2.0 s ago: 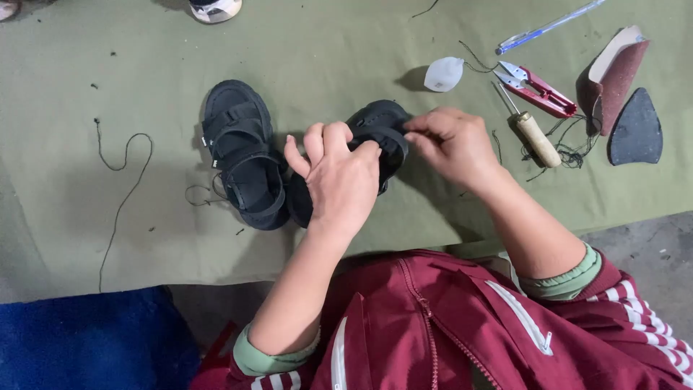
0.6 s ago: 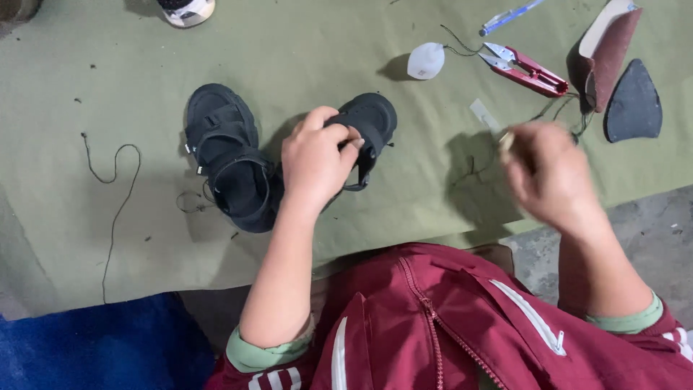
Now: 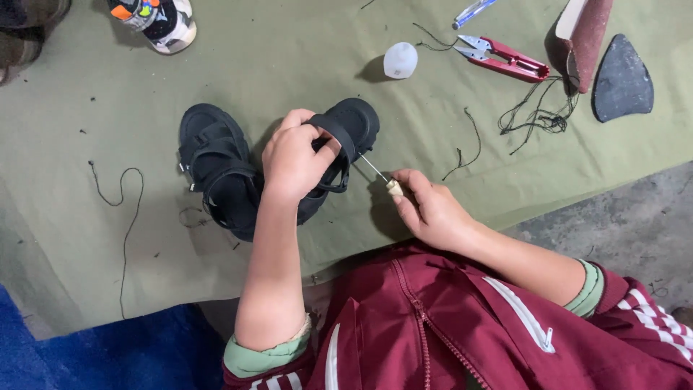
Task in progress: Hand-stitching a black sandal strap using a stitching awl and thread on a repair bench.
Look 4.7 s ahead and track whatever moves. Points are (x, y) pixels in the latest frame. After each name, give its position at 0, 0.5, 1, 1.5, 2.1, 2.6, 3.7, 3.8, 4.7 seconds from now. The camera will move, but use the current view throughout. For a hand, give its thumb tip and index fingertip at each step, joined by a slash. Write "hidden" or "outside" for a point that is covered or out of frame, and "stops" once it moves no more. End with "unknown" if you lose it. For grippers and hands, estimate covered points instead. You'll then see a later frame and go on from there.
black strap sandal: (330, 152) (329, 151) (328, 149) (326, 146) (325, 143) (325, 139) (320, 137) stops
wooden-handled stitching awl: (394, 190) (394, 189) (389, 182) (384, 176) (378, 163) (376, 154) (375, 140) (377, 146) (373, 148)
left hand: (332, 144)/(329, 145) (334, 146)/(331, 148) (333, 142)/(330, 145) (331, 145)/(328, 147) (330, 142)/(323, 144) (328, 140)/(323, 144) (328, 128)/(324, 138) (328, 127)/(323, 137) (325, 133)/(317, 138)
right hand: (395, 200)/(393, 179) (395, 199)/(392, 178) (389, 193)/(388, 173) (385, 188)/(385, 170) (374, 176)/(374, 158) (375, 172)/(376, 158) (369, 154)/(374, 147) (373, 161)/(375, 147) (369, 162)/(373, 149)

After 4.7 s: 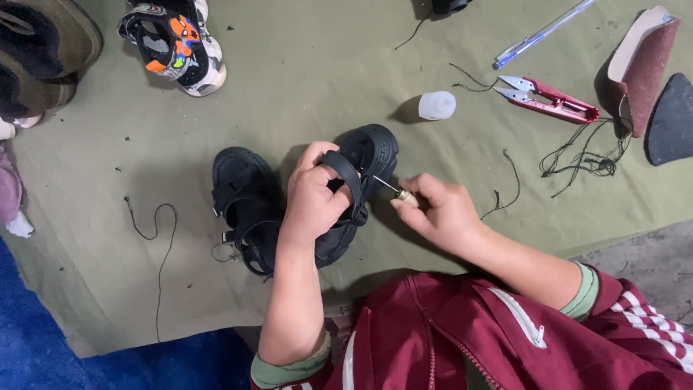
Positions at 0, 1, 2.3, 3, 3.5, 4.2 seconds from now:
black strap sandal: (350, 184) (349, 184) (356, 185) (366, 186) (365, 189) (361, 184)
wooden-handled stitching awl: (406, 198) (406, 196) (416, 205) hidden hidden (425, 206)
left hand: (356, 180)/(348, 186) (353, 183)/(349, 189) (355, 188)/(355, 190) (366, 179)/(364, 190) (370, 179)/(365, 187) (376, 184)/(374, 178)
right hand: (400, 205)/(403, 191) (401, 195)/(397, 196) (408, 190)/(408, 202) (396, 159)/(378, 149) (385, 163)/(398, 164) (410, 166)/(407, 165)

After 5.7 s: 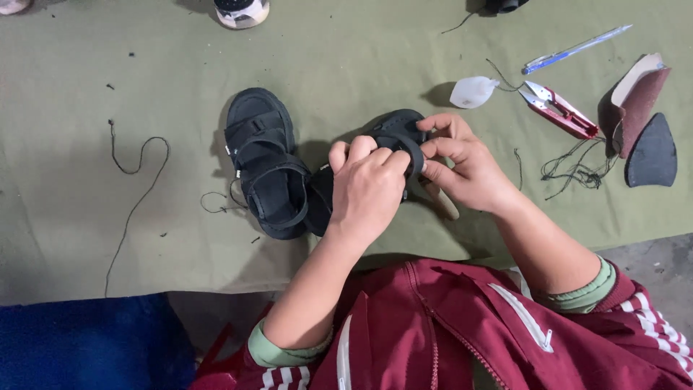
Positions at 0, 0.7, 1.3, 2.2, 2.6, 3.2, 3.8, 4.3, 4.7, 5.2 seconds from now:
black strap sandal: (374, 163) (383, 160) (381, 165) (382, 163) (387, 163) (389, 160) (388, 157) (389, 159) (383, 159) (381, 161)
wooden-handled stitching awl: (435, 192) (432, 183) hidden hidden hidden hidden hidden hidden (437, 207) (437, 207)
left hand: (397, 163)/(397, 175) (392, 162)/(387, 174) (405, 175)/(397, 182) (396, 179)/(396, 184) (410, 180)/(407, 186) (405, 177)/(403, 181) (409, 179)/(400, 184) (397, 177)/(395, 177) (395, 161)/(394, 156) (398, 159)/(391, 173)
right hand: (416, 165)/(419, 164) (419, 189)/(425, 166) (422, 193)/(426, 176) (417, 181)/(430, 185) (419, 180)/(430, 181) (422, 179)/(428, 182) (419, 179)/(428, 180) (422, 179)/(426, 172) (433, 172)/(419, 154) (424, 165)/(424, 160)

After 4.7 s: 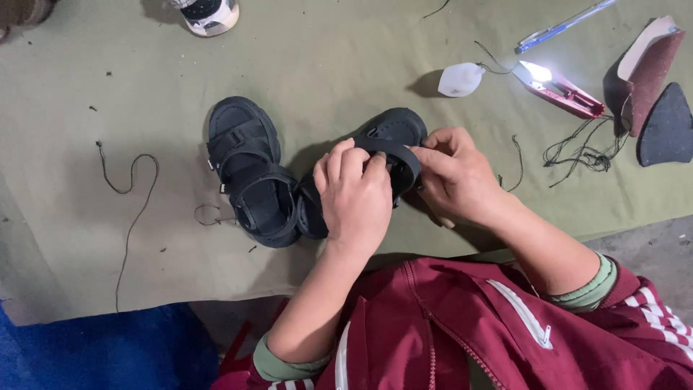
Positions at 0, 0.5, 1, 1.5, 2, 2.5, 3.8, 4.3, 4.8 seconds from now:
black strap sandal: (370, 160) (370, 163) (370, 162) (370, 161) (373, 161) (374, 160) (388, 167) (380, 169) (378, 171)
wooden-handled stitching awl: (437, 214) (437, 214) (437, 214) (437, 214) (424, 187) (420, 195) (443, 229) (441, 233) (440, 236)
left hand: (382, 162)/(381, 157) (384, 161)/(378, 175) (383, 164)/(380, 172) (382, 170)/(386, 171) (388, 165)/(388, 165) (374, 154)/(376, 153) (390, 158)/(387, 162) (380, 161)/(379, 167) (377, 163)/(372, 171)
right hand: (425, 169)/(407, 152) (414, 162)/(415, 157) (412, 156)/(413, 150) (404, 173)/(403, 162) (414, 190)/(421, 167) (410, 196)/(418, 172) (424, 186)/(413, 200) (421, 201)/(405, 203) (424, 209)/(409, 217)

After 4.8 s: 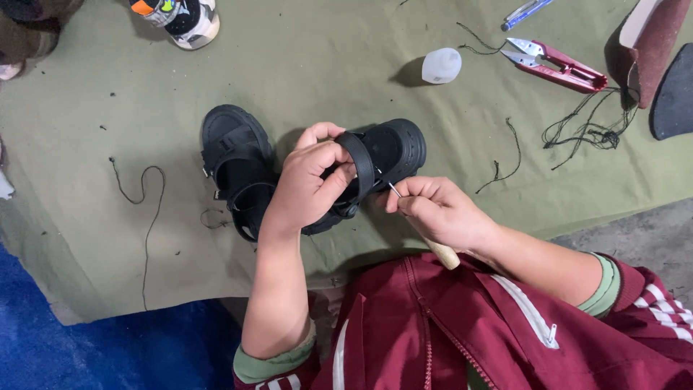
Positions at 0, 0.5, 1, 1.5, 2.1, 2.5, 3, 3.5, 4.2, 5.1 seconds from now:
wooden-handled stitching awl: (423, 231) (421, 230) (419, 217) (410, 223) stops
left hand: (353, 163)/(349, 171) (355, 166)/(355, 172) (361, 164)/(359, 168) (346, 162)/(341, 168) (342, 170)/(347, 171) (345, 173)/(353, 173) (346, 177)/(349, 183) (337, 186)/(336, 196) (346, 167)/(350, 159) (353, 180)/(350, 186)
right hand: (404, 205)/(390, 214) (401, 203)/(384, 205) (398, 178)/(381, 190) (389, 185)/(371, 184) (389, 183)/(370, 182) (388, 184)/(371, 181) (385, 184)/(371, 181) (386, 183)/(371, 180) (385, 185)/(372, 182) (385, 191)/(372, 187)

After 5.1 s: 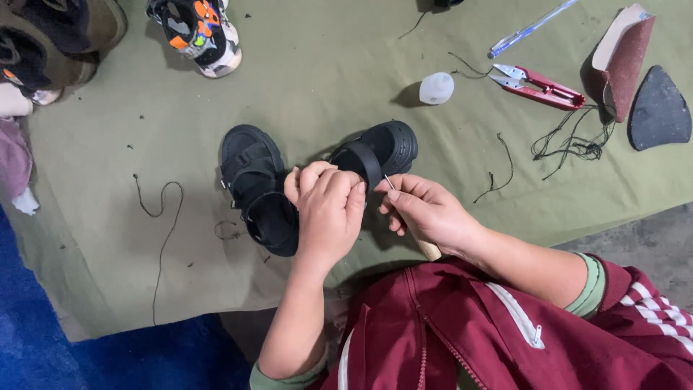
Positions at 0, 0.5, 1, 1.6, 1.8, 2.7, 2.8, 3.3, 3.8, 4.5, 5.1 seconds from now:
wooden-handled stitching awl: (413, 222) (412, 226) (414, 213) (418, 216) (419, 215) (422, 202) (421, 197) (428, 213) stops
left hand: (360, 184)/(358, 190) (359, 190)/(352, 204) (389, 188)/(377, 191) (381, 186)/(362, 196) (378, 181)/(358, 187) (384, 177)/(371, 170) (386, 178)/(373, 170) (391, 180)/(378, 170) (392, 179)/(378, 169) (391, 179)/(380, 165) (390, 180)/(376, 152)
right hand: (390, 195)/(378, 192) (390, 195)/(378, 193) (397, 208)/(391, 208) (400, 203)/(391, 205) (399, 194)/(388, 199) (412, 193)/(405, 196) (408, 196)/(408, 190) (415, 195)/(405, 196) (416, 195)/(406, 197) (419, 196)/(407, 198) (417, 197)/(406, 205)

